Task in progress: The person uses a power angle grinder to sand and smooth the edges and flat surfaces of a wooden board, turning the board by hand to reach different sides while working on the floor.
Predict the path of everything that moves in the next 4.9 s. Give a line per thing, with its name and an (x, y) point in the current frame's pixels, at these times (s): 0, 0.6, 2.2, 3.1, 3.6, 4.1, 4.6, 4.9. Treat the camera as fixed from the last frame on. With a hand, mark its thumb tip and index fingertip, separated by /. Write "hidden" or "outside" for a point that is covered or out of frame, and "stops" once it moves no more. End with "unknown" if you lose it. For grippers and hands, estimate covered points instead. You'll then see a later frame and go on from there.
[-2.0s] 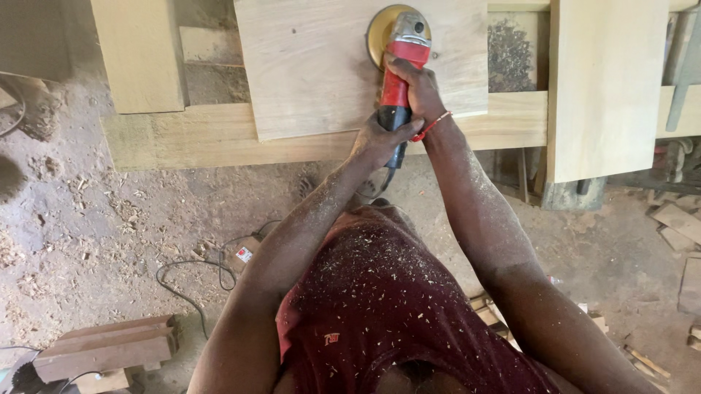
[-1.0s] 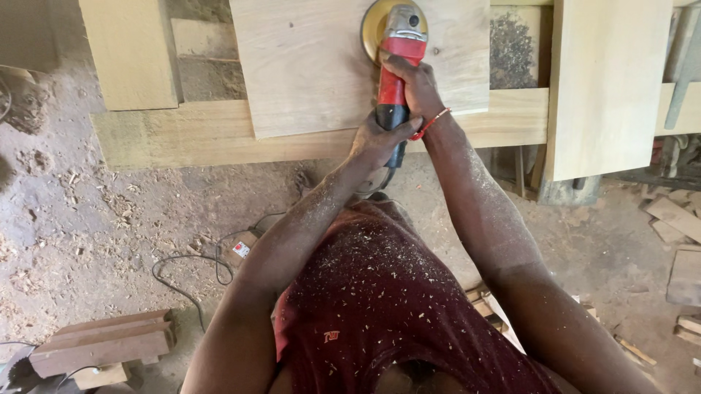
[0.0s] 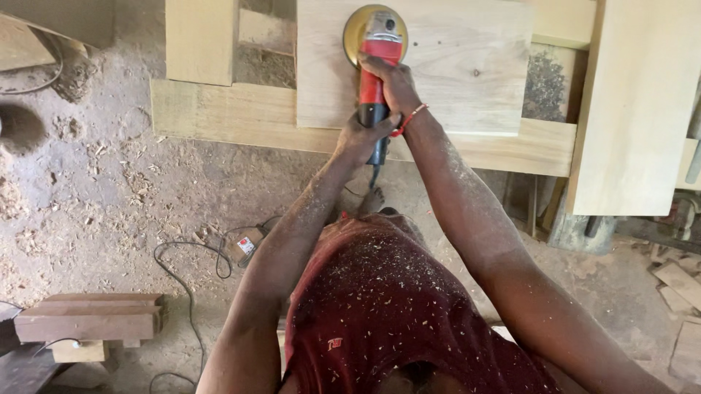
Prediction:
red angle grinder with yellow disc: (378, 66) (403, 64) (399, 70) (495, 111) (475, 111) (466, 151) (433, 145) (460, 108)
left hand: (399, 116)/(384, 113) (421, 118)/(406, 121) (418, 126)/(406, 128) (483, 166)/(464, 154) (464, 170)/(443, 156) (447, 211)/(430, 187) (419, 201)/(401, 186) (444, 163)/(426, 152)
right hand: (365, 58)/(362, 68) (392, 54)/(388, 62) (382, 71)/(375, 61) (494, 101)/(480, 106) (468, 105)/(458, 105) (453, 148)/(449, 144) (427, 139)/(425, 135) (458, 100)/(449, 97)

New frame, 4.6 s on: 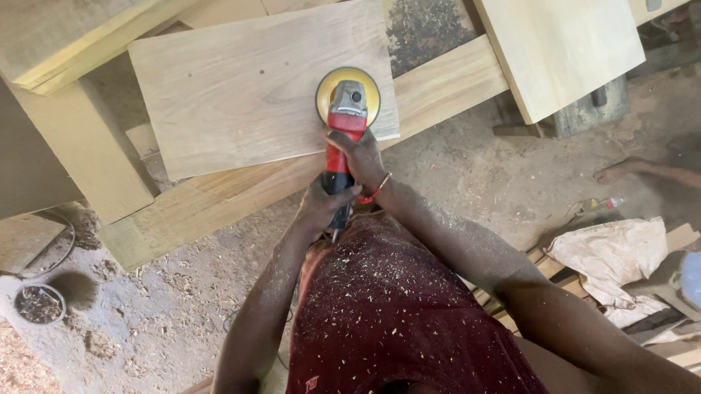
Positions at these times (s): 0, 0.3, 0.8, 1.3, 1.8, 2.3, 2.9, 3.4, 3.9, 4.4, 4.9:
red angle grinder with yellow disc: (345, 131) (344, 86) (324, 134) (346, 126) (456, 103) (476, 104) (502, 115) (494, 93) (494, 94) (490, 88) (488, 85)
pale wooden board with knots: (266, 90) (266, 90) (266, 90) (266, 90) (266, 90) (266, 90) (228, 83) (210, 103) (180, 54) (185, 55) (186, 37)
left hand: (359, 189)/(347, 180) (362, 143)/(352, 138) (349, 193)/(338, 183) (364, 213)/(340, 172) (374, 199)/(378, 157) (373, 183)/(373, 143) (342, 138)/(363, 103) (278, 144)/(294, 115) (286, 69)/(289, 47) (286, 73)/(283, 33) (286, 68)/(274, 21)
right hand: (330, 133)/(335, 127) (328, 85)/(327, 84) (306, 146)/(311, 136) (330, 147)/(336, 125) (446, 112)/(437, 96) (470, 113)/(456, 96) (498, 131)/(485, 111) (490, 108)/(476, 93) (486, 107)/(473, 92) (479, 106)/(474, 79) (477, 102)/(470, 76)

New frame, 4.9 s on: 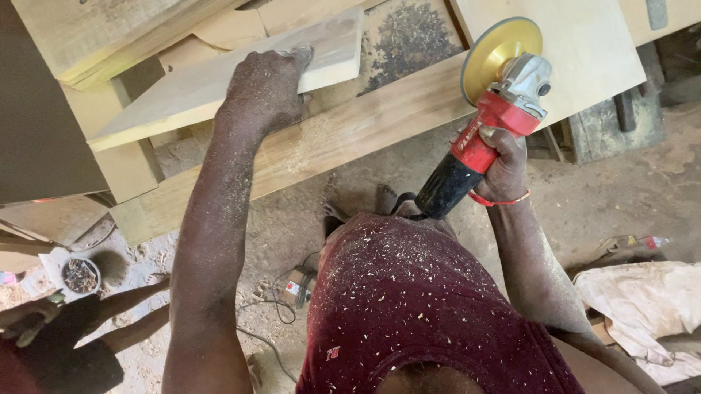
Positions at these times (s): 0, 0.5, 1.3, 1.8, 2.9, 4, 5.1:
red angle grinder with yellow disc: (498, 118) (500, 100) (428, 98) (397, 103) (445, 120) (421, 100) (420, 103)
pale wooden board with knots: (225, 83) (217, 85) (126, 88) (98, 120) (131, 133) (84, 64) (43, 38)
left hand: (306, 107)/(298, 68) (234, 109)/(228, 73) (37, 187)/outside (2, 210)/outside outside outside outside
right hand: (487, 135)/(480, 111) (493, 125)/(479, 94) (440, 131)/(412, 96) (411, 133)/(379, 103) (452, 138)/(424, 117) (436, 118)/(411, 97) (425, 127)/(400, 89)

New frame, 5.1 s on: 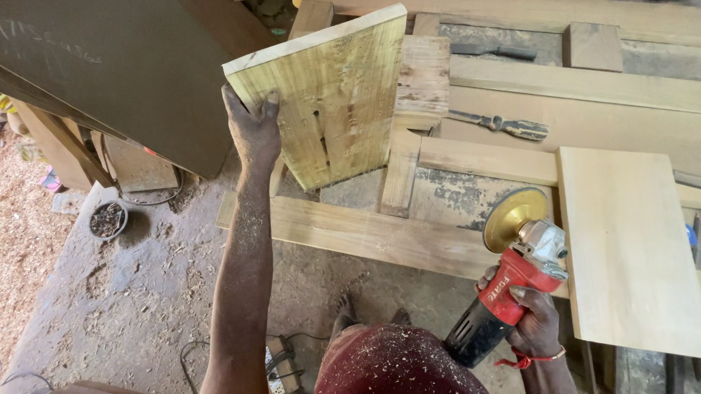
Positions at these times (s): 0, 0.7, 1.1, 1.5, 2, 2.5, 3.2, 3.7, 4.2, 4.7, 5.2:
red angle grinder with yellow disc: (517, 274) (514, 258) (522, 240) (532, 210) (515, 155) (507, 151) (518, 144) (520, 142) (521, 135) (561, 192) (488, 247)
pale wooden board with knots: (326, 104) (329, 106) (334, 109) (355, 142) (361, 157) (378, 145) (379, 133) (382, 131) (378, 132) (369, 141) (358, 169)
left hand: (272, 97)/(237, 76) (283, 99)/(237, 79) (292, 100)/(240, 63) (329, 129)/(354, 93) (389, 190)/(381, 146) (399, 186)/(381, 154) (385, 173)/(383, 158) (388, 184)/(387, 163) (400, 190)/(389, 166) (332, 141)/(293, 125) (322, 188)/(302, 173)
right hand: (515, 290)/(505, 257) (503, 272)/(500, 242) (510, 256)/(507, 228) (522, 220)/(516, 200) (533, 144)/(522, 138) (526, 142)/(513, 131) (531, 139)/(517, 125) (530, 137)/(518, 123) (529, 130)/(519, 114) (561, 202)/(549, 174) (476, 283)/(467, 232)

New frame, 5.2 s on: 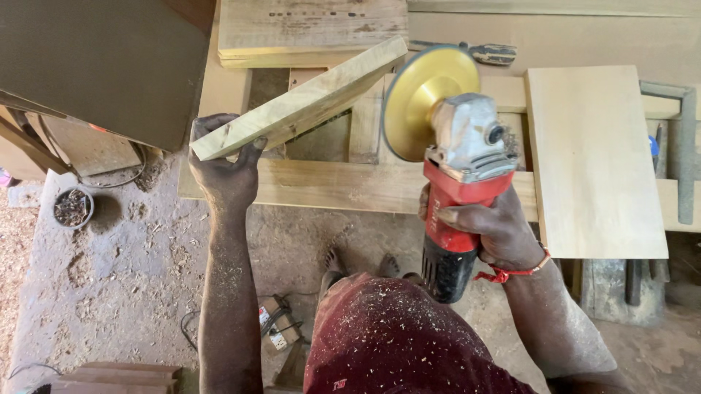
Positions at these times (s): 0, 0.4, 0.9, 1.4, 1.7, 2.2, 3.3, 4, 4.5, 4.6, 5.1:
red angle grinder with yellow disc: (460, 175) (390, 203) (386, 195) (379, 195) (385, 190) (386, 190) (380, 196) (371, 204) (372, 202) (376, 201) (379, 203)
pale wooden board with knots: (301, 104) (298, 128) (303, 139) (301, 144) (305, 143) (308, 145) (306, 147) (303, 143) (304, 140) (304, 141) (308, 145)
left hand: (263, 137)/(231, 123) (269, 151)/(236, 141) (272, 164)/(244, 148) (276, 168)/(249, 151) (276, 169)/(250, 152) (277, 171)/(252, 153) stops
right hand: (449, 219)/(436, 160) (375, 244)/(377, 201) (369, 227)/(375, 198) (363, 226)/(368, 197) (367, 220)/(371, 193) (369, 217)/(373, 186) (365, 221)/(371, 192) (359, 230)/(363, 199) (361, 230)/(366, 195) (364, 228)/(368, 195) (369, 231)/(371, 200)

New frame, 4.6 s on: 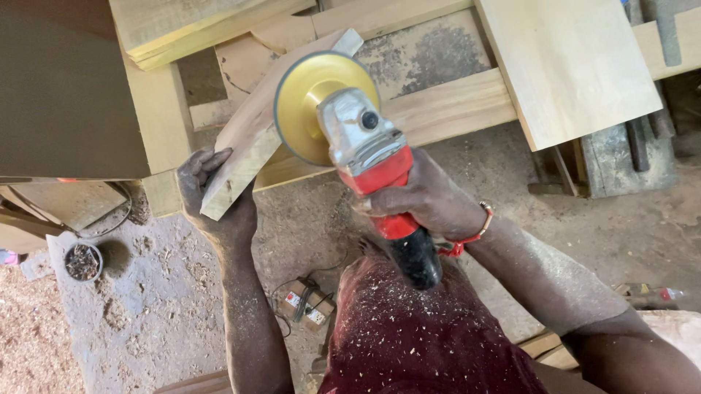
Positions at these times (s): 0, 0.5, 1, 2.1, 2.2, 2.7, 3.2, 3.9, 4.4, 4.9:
red angle grinder with yellow disc: (372, 167) (376, 168) (377, 167) (383, 169) (399, 150) (357, 187) (327, 211) (314, 220) (317, 219) (322, 213)
pale wooden board with knots: (267, 118) (273, 121) (272, 121) (279, 120) (285, 109) (259, 134) (227, 161) (218, 170) (230, 163) (232, 158)
left hand: (253, 163)/(211, 151) (257, 164)/(214, 150) (253, 167)/(214, 154) (252, 167)/(215, 149) (251, 169)/(216, 150) (251, 171)/(215, 149) (256, 164)/(205, 149) (264, 167)/(202, 151) (258, 163)/(197, 144) (256, 162)/(200, 142)
right hand: (369, 205)/(360, 161) (375, 205)/(365, 165) (372, 202)/(364, 166) (376, 210)/(369, 169) (388, 189)/(378, 150) (354, 232)/(334, 179) (330, 260)/(307, 205) (319, 270)/(297, 216) (322, 267)/(295, 207) (328, 259)/(301, 198)

